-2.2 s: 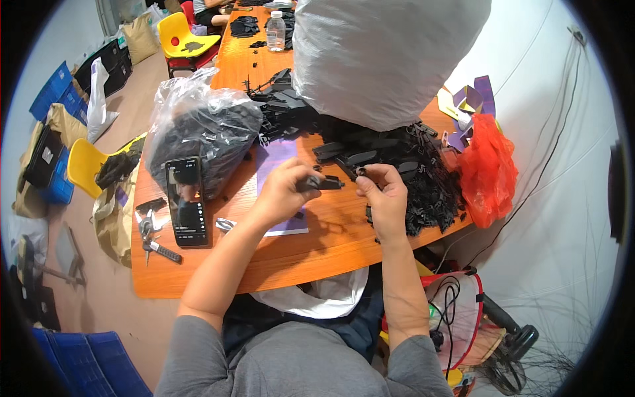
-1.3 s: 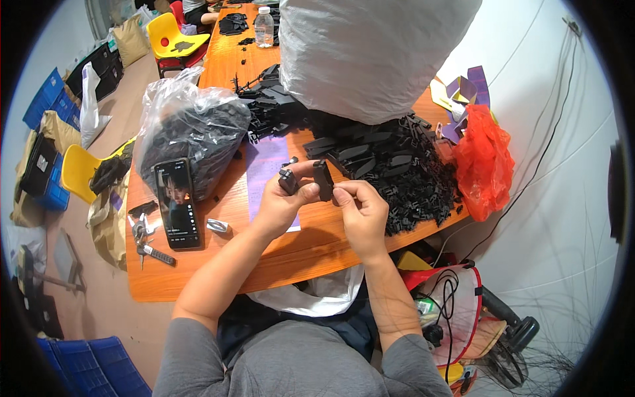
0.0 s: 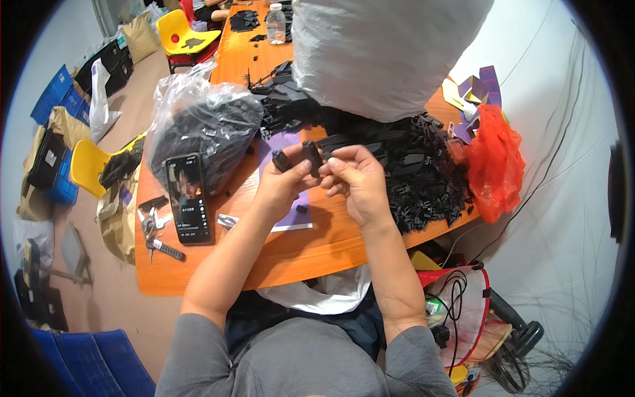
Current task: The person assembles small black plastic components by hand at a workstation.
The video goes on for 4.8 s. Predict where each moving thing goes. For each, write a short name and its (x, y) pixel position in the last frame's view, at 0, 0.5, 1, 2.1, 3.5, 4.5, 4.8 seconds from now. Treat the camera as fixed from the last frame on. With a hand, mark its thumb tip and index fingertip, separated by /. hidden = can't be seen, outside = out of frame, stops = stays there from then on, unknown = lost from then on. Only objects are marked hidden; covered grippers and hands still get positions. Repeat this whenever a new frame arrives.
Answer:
black plastic shell: (313, 157) (324, 161) (333, 183) (335, 192) hidden hidden hidden
black plastic shell: (281, 161) (291, 171) (306, 178) (317, 193) hidden hidden hidden
black plastic shell: hidden hidden hidden hidden hidden (345, 170) (334, 161)
left hand: (307, 163)/(310, 148) (318, 174)/(322, 159) (331, 185)/(334, 169) (314, 161)/(348, 169) (328, 155)/(321, 148) (314, 184)/(313, 175) (305, 177)/(304, 172)
right hand: (335, 160)/(335, 155) (337, 162)/(337, 160) (342, 171)/(336, 156) (376, 172)/(358, 172) (356, 188)/(353, 189) (354, 192)/(353, 184) (333, 177)/(332, 170)

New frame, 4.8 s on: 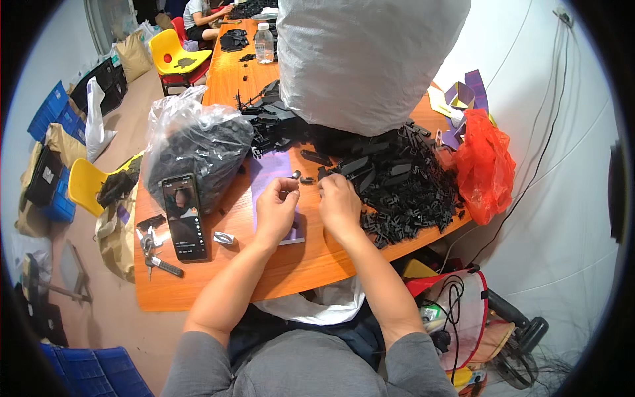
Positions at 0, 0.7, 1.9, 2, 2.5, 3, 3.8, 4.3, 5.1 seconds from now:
black plastic shell: (323, 176) (300, 188) (321, 201) (326, 203) (294, 182) (308, 191) (314, 196) (309, 192) (281, 171)
left hand: (296, 193)/(295, 188) (305, 190)/(301, 170) (325, 218)/(326, 191) (329, 218)/(330, 193) (297, 182)/(294, 167) (301, 186)/(305, 175) (312, 195)/(314, 182) (308, 196)/(307, 181) (290, 175)/(288, 167)
right hand: (324, 191)/(322, 185) (327, 204)/(325, 196) (326, 199)/(319, 184) (329, 201)/(322, 187) (361, 199)/(365, 194) (359, 220)/(366, 212) (321, 204)/(330, 200) (324, 205)/(325, 201) (316, 204)/(313, 203)

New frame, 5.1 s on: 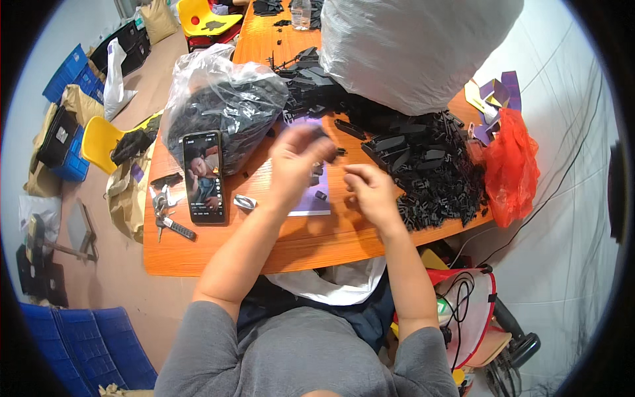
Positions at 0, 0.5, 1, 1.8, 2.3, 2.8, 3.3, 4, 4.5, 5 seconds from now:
black plastic shell: (316, 137) (331, 153) (344, 168) (326, 174) (337, 194) (328, 173) (327, 172) (323, 173) (349, 189) hidden
black plastic shell: (350, 129) (359, 131) (361, 170) (346, 171) (357, 187) (349, 176) (349, 178) (351, 179) (372, 190) hidden
left hand: (326, 143)/(324, 134) (351, 132)/(351, 120) (356, 174)/(360, 159) (348, 180)/(350, 160) (354, 199)/(356, 183) (353, 183)/(347, 164) (352, 182)/(348, 165) (346, 177)/(342, 162) (372, 200)/(371, 179) (379, 147)/(372, 134)
right hand: (347, 177)/(343, 176) (341, 191)/(341, 185) (376, 165)/(376, 160) (363, 166)/(366, 171) (361, 185)/(356, 172) (415, 184)/(415, 180) (377, 186)/(376, 179) (365, 187)/(365, 184) (377, 200)/(383, 203) (380, 228)/(388, 222)

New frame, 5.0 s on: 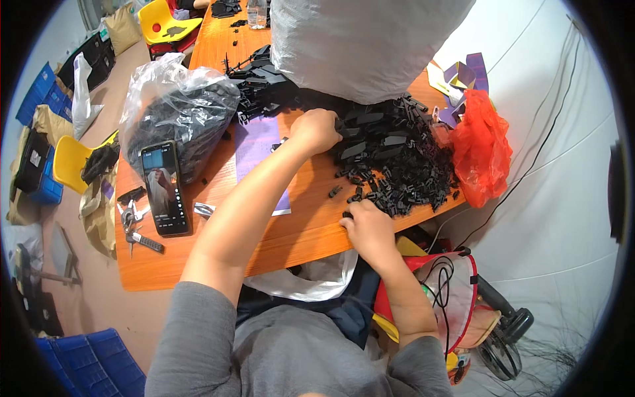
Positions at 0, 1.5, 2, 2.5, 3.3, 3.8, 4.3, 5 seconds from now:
black plastic shell: hidden (278, 169) (276, 167) (275, 167) (284, 175) (229, 142) (240, 145) (243, 146)
black plastic shell: hidden (290, 170) (288, 165) (286, 165) (293, 169) (239, 140) (248, 141) (252, 142)
black plastic shell: hidden (313, 170) (309, 164) (308, 164) (319, 169) (252, 130) (265, 134) (269, 136)
left hand: (338, 139)/(331, 127) (308, 175)/(310, 158) (306, 168)/(301, 154) (307, 171)/(299, 152) (317, 182)/(310, 159) (252, 132)/(248, 125) (262, 139)/(255, 130) (267, 139)/(262, 130)
right hand: (346, 221)/(353, 215) (329, 172)/(333, 166) (320, 173)/(322, 166) (320, 173)/(322, 168) (323, 179)/(328, 183) (285, 161)/(284, 155) (282, 164)/(283, 160) (293, 158)/(296, 153)

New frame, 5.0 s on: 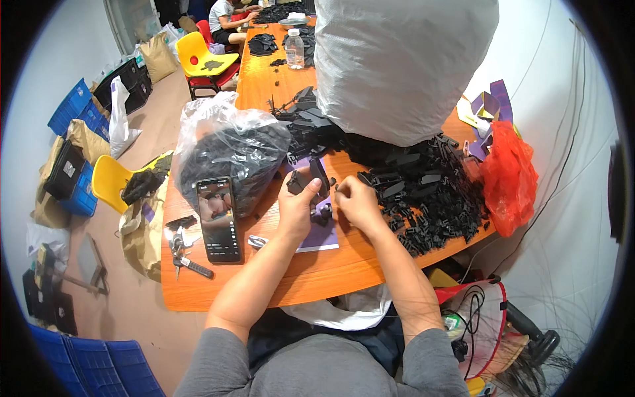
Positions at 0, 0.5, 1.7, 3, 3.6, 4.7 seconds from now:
black plastic shell: (295, 186) (308, 195) (333, 210) (344, 226) (351, 256) hidden
black plastic shell: (303, 182) (316, 191) (339, 205) (353, 222) (361, 248) hidden
black plastic shell: (319, 177) (337, 187) (349, 202) (366, 232) (373, 244) hidden
left hand: (318, 180)/(312, 171) (334, 194)/(329, 182) (355, 214)/(347, 199) (363, 237)/(364, 226) (359, 230)/(371, 225) (375, 290)/(375, 290)
right hand: (338, 197)/(341, 193) (348, 176)/(346, 176) (355, 195)/(346, 188) (363, 240)/(374, 236) (361, 252)/(378, 208) (395, 222)/(397, 214)

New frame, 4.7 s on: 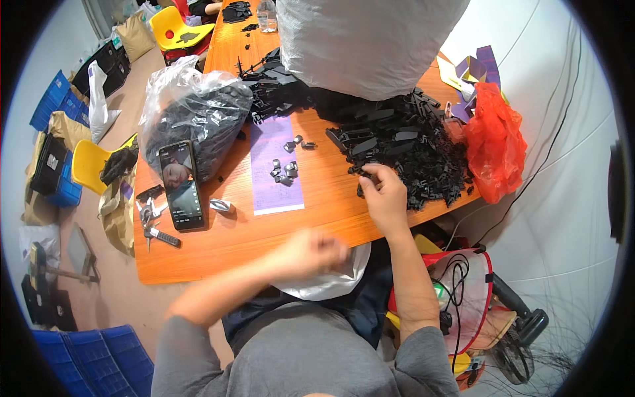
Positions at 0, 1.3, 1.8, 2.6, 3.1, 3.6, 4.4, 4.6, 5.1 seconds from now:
black plastic shell: hidden (326, 159) (326, 159) (276, 129) (278, 129) (298, 137) (314, 157) (313, 157) (297, 137)
left hand: (344, 254)/(345, 255) (326, 169)/(327, 151) (322, 170)/(326, 152) (275, 129)/(270, 124) (277, 130)/(274, 125) (301, 149)/(299, 134) (310, 162)/(319, 156) (309, 162)/(317, 157) (296, 132)/(305, 125)
right hand: (364, 180)/(365, 171) (341, 170)/(343, 165) (336, 165)/(340, 162) (294, 168)/(292, 165) (295, 177)/(295, 173) (313, 133)/(314, 139) (316, 145)/(307, 139) (314, 143)/(306, 140) (307, 182)/(308, 176)

